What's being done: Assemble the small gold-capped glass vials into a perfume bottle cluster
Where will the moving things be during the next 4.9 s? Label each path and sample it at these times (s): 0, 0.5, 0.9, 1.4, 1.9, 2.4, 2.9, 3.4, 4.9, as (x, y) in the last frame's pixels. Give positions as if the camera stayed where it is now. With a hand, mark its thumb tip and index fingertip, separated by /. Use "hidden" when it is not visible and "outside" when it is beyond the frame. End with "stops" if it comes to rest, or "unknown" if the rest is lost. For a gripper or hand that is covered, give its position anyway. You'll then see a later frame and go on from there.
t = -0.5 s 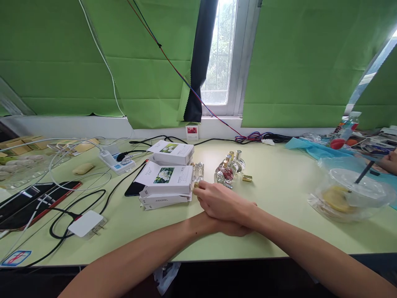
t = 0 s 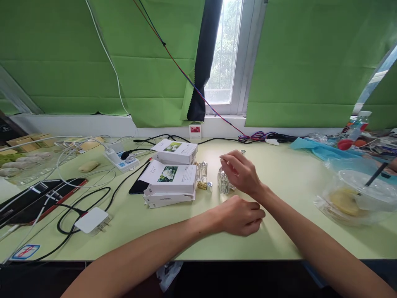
left hand: (260, 219)/(256, 222) (247, 193)/(253, 186) (230, 177)/(225, 165) (230, 179)/(223, 166) (231, 180)/(224, 166) (231, 180)/(224, 165) (232, 182)/(225, 166) stops
right hand: (225, 162)/(218, 161) (236, 157)/(230, 156) (231, 161)/(230, 162) (226, 165)/(227, 165) (225, 166)/(225, 170) (222, 169)/(223, 172) (223, 170)/(222, 172) (224, 171)/(223, 164) (223, 173)/(223, 168)

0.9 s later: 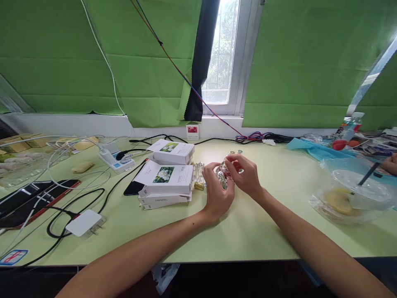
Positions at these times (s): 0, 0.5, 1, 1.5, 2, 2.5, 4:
right hand: (227, 161)/(226, 163) (223, 166)/(223, 166) (222, 167)/(221, 171) (219, 170)/(220, 173) (220, 171)/(219, 172) (221, 172)/(220, 164) (220, 174)/(219, 168)

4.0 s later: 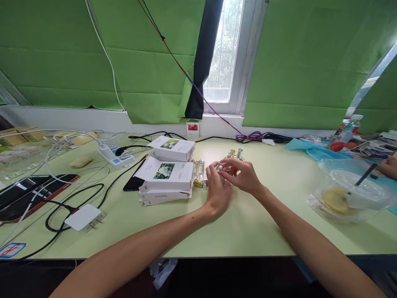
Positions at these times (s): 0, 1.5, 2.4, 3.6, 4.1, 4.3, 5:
gold cylindrical cap: hidden hidden (247, 176) (240, 173) (236, 155) stops
left hand: (225, 182)/(222, 165) (221, 167)/(221, 163) (248, 204)/(251, 206) (248, 208)/(245, 211) stops
right hand: (220, 172)/(220, 166) (226, 169)/(237, 176) (249, 154)/(250, 163) (240, 176)/(243, 181) (234, 153)/(238, 163) (234, 151)/(235, 157) (241, 149)/(237, 151)

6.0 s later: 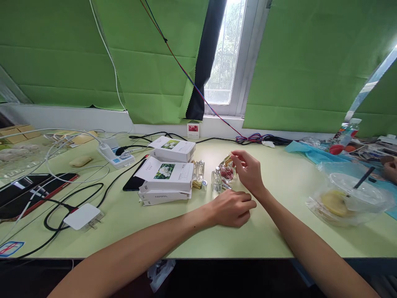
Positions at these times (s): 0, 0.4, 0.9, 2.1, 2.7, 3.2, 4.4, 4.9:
gold cylindrical cap: (228, 160) (227, 162) (226, 164) (225, 164) stops
left hand: (246, 210)/(246, 212) (247, 210)/(247, 212) (247, 210)/(246, 212) (246, 209)/(246, 211) (243, 200)/(245, 201) (240, 197)/(243, 199) (235, 191)/(239, 193) (233, 188)/(235, 192)
right hand: (232, 155)/(230, 156) (231, 157)/(227, 157) (227, 159)/(224, 160) (227, 161)/(223, 160) (228, 161)/(225, 162) (229, 162)/(226, 163) stops

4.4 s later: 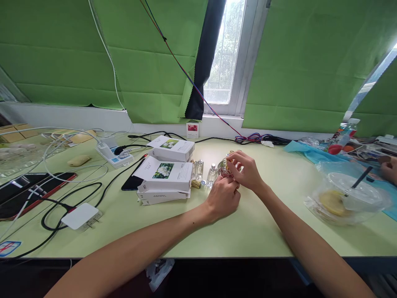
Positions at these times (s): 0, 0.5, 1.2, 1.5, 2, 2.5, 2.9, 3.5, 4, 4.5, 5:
left hand: (234, 191)/(238, 193) (232, 188)/(233, 191) (230, 184)/(234, 185) (230, 185)/(234, 181) (232, 181)/(232, 174) stops

